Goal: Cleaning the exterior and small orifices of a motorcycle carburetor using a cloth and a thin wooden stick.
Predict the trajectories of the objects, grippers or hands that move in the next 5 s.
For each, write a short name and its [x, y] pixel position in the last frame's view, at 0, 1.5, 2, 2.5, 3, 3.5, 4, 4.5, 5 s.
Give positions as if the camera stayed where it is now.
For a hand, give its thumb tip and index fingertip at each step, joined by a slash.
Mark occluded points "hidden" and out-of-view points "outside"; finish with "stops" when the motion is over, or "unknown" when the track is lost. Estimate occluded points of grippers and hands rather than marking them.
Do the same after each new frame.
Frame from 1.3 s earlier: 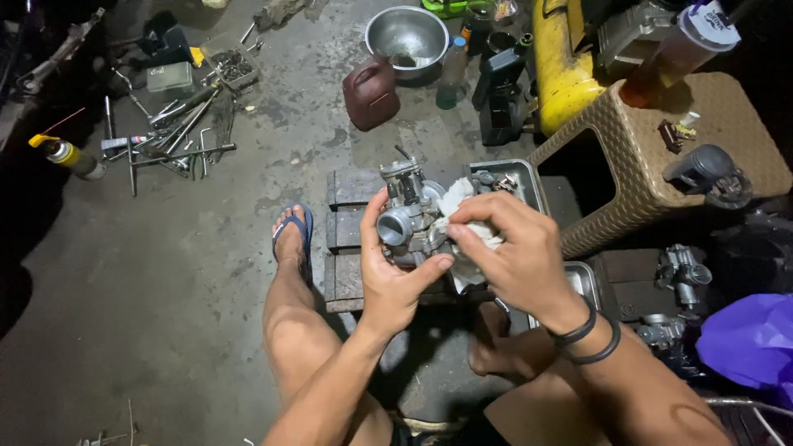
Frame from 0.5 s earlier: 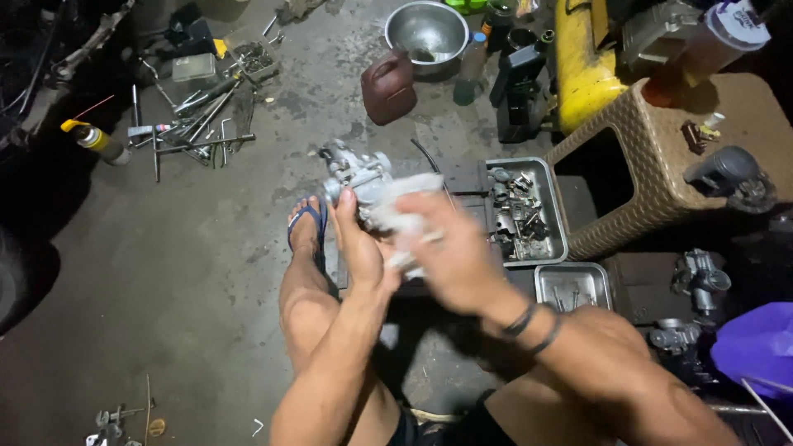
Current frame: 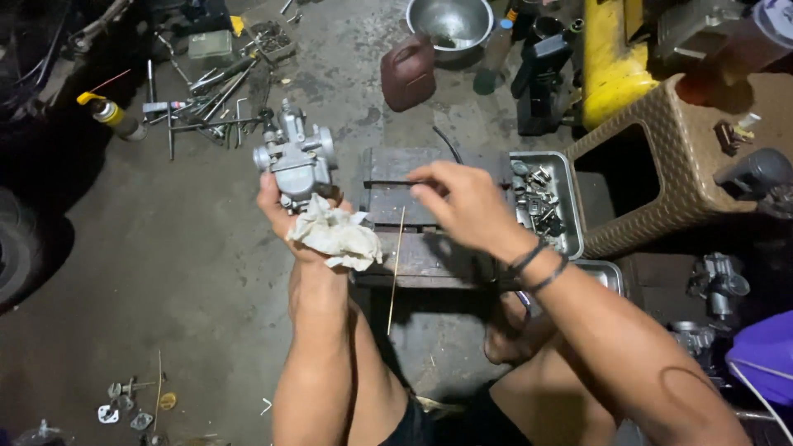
silver carburetor with black choke plunger: [295, 161] [300, 165] [373, 168] [352, 170] [458, 204] [473, 215] stops
white cloth: [336, 234] [367, 236] [420, 255] [408, 258] [465, 299] [476, 307] stops
thin wooden stick: [396, 270] [508, 272] [471, 262] [437, 253] [721, 243] [652, 297] [669, 273] [657, 286] [674, 262]
left hand: [255, 169]/[305, 179] [272, 186]/[320, 180] [343, 176]/[383, 177] [325, 187]/[360, 192] [447, 234]/[452, 201] [463, 222]/[466, 196] [467, 223]/[461, 199] [471, 229]/[462, 202] [469, 243]/[460, 214]
right hand: [414, 187]/[410, 178] [438, 268]/[447, 267] [435, 252]/[422, 248] [446, 261]/[444, 259] [609, 198]/[589, 187] [527, 201]/[536, 191] [514, 204]/[518, 216] stops

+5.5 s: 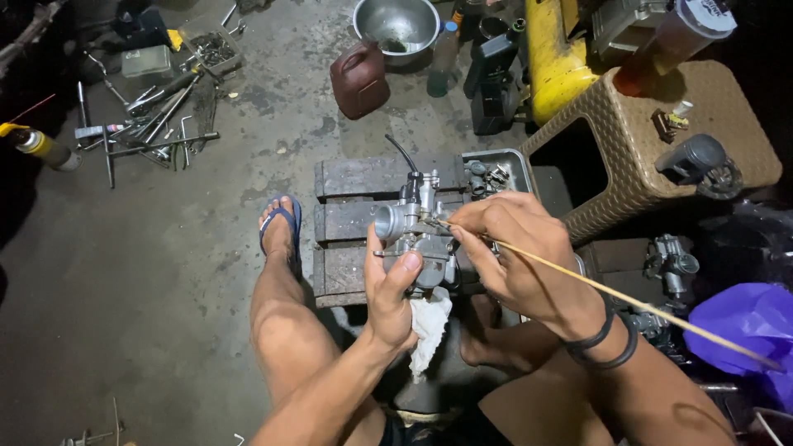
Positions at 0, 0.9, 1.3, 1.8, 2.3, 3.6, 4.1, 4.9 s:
thin wooden stick: [610, 292] [567, 303] [568, 293] [618, 280] [599, 310] [616, 242] [607, 308] [605, 295]
left hand: [416, 253]/[409, 224] [427, 257]/[415, 223] [426, 257]/[414, 216] [409, 241]/[413, 218] [411, 253]/[411, 222] [424, 256]/[404, 209] [434, 261]/[412, 213] [438, 262]/[413, 213]

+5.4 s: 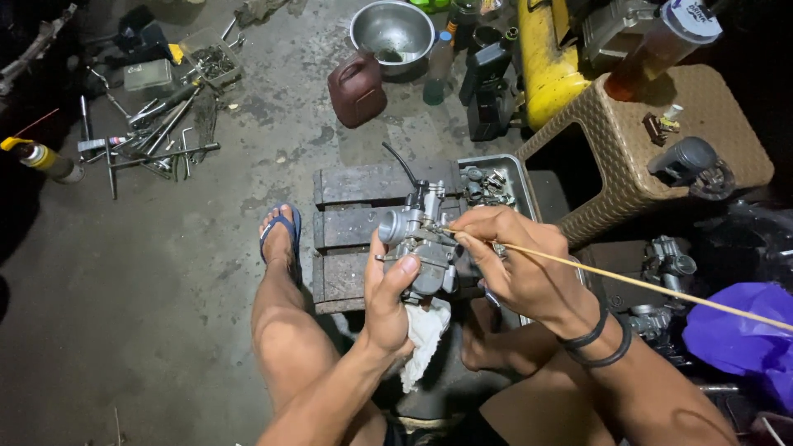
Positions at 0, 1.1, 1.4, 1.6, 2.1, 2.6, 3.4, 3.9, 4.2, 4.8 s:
thin wooden stick: [619, 278] [613, 280] [593, 286] [589, 290] [598, 302] [593, 305] [597, 310] [571, 305] [615, 295] [620, 306]
left hand: [415, 255]/[413, 221] [414, 252]/[407, 216] [414, 254]/[404, 218] [421, 254]/[402, 217] [430, 261]/[408, 215] [432, 268]/[411, 218] [417, 265]/[406, 224] [415, 263]/[401, 220] [420, 263]/[405, 218] [432, 270]/[410, 217]
right hand: [458, 231]/[461, 237] [457, 224]/[462, 231] [448, 227]/[451, 235] [453, 231]/[449, 231] [455, 230]/[451, 233] [456, 220]/[451, 225] [449, 231]/[439, 231] [450, 233]/[447, 238] [451, 230]/[448, 236] [460, 227]/[461, 236]

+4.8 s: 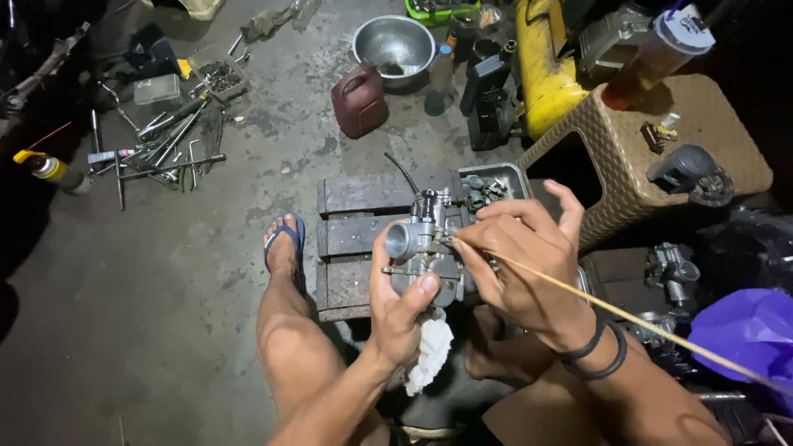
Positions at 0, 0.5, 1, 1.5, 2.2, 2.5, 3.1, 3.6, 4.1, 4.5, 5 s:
thin wooden stick: [616, 311] [622, 285] [602, 338] [567, 343] [620, 324] [611, 336] [622, 304] [618, 301] [561, 331] [555, 319] [633, 265]
left hand: [432, 278]/[411, 226] [445, 293]/[408, 230] [444, 301]/[399, 234] [445, 304]/[396, 237] [446, 299]/[408, 233] [443, 298]/[403, 232] [432, 296]/[400, 231] [401, 283]/[404, 229] [407, 284]/[405, 228] [415, 290]/[405, 232] [404, 299]/[397, 232]
right hand: [459, 235]/[460, 244] [461, 245]/[465, 248] [464, 267]/[467, 267] [453, 268]/[457, 267] [465, 255]/[468, 257] [461, 256]/[464, 258] [481, 248]/[481, 252] [468, 252]/[463, 251] [448, 257]/[451, 253] [469, 252]/[466, 255] [502, 208]/[494, 204]

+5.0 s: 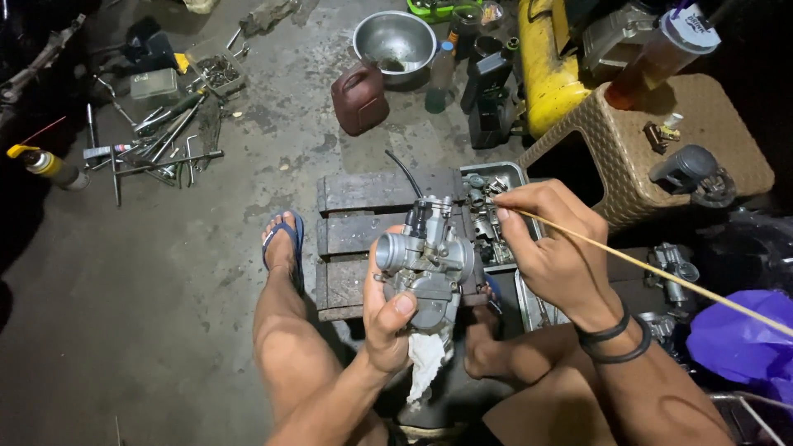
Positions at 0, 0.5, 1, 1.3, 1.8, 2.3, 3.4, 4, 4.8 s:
silver carburetor with black choke plunger: [424, 263] [351, 217] [340, 217] [343, 214] [370, 223] [386, 237] [428, 253] [432, 247] [418, 246]
white cloth: [425, 362] [402, 321] [394, 312] [472, 221] [450, 226] [452, 194] [469, 178] [483, 171] [461, 229]
thin wooden stick: [644, 266] [421, 201] [388, 197] stops
left hand: [407, 299]/[400, 230] [327, 248]/[354, 225] [327, 251]/[329, 216] [306, 239]/[349, 223] [375, 274]/[346, 205] [423, 290]/[365, 208] [465, 305]/[398, 225] [471, 305]/[414, 219] [449, 285]/[395, 220]
right hand: [507, 206]/[499, 202] [450, 262]/[452, 253] [398, 305]/[390, 295] [492, 200]/[480, 185] [476, 210]/[459, 196] [432, 230]/[416, 198] [451, 213]/[445, 202] [449, 187]/[435, 204] [439, 261]/[470, 253]

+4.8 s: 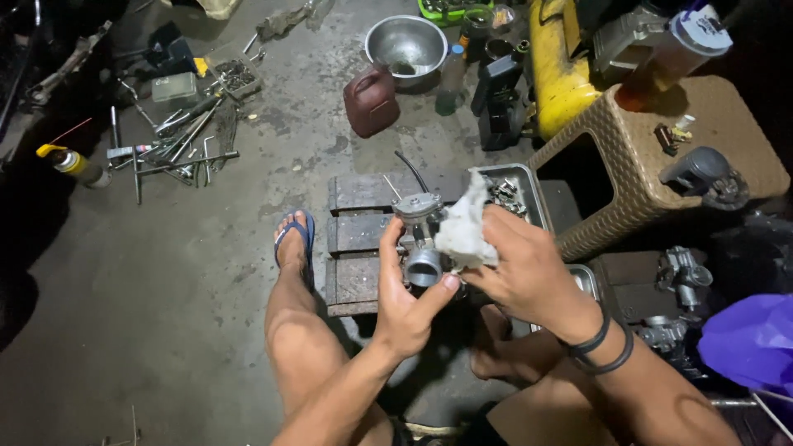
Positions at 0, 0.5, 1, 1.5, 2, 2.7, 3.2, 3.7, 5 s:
silver carburetor with black choke plunger: [424, 244] [419, 239] [427, 222] [451, 201] [431, 176] [403, 156] [378, 171] [375, 158] [382, 163]
white cloth: [466, 228] [460, 221] [489, 219] [569, 234] [527, 250] [449, 214] [528, 165] [434, 205] [472, 222]
left hand: [453, 283]/[401, 219] [437, 271]/[391, 214] [437, 258]/[401, 196] [439, 196]/[415, 167] [439, 175]/[414, 158] [427, 151]/[397, 155] [368, 156]/[362, 165] [393, 150]/[368, 152] [357, 148]/[367, 152]
right hand: [444, 258]/[474, 252] [441, 262]/[455, 233] [469, 228]/[473, 233] [531, 266]/[535, 217] [491, 279]/[492, 233] [447, 208]/[430, 168] [530, 161]/[554, 139] [422, 201]/[419, 182] [476, 189]/[461, 208]

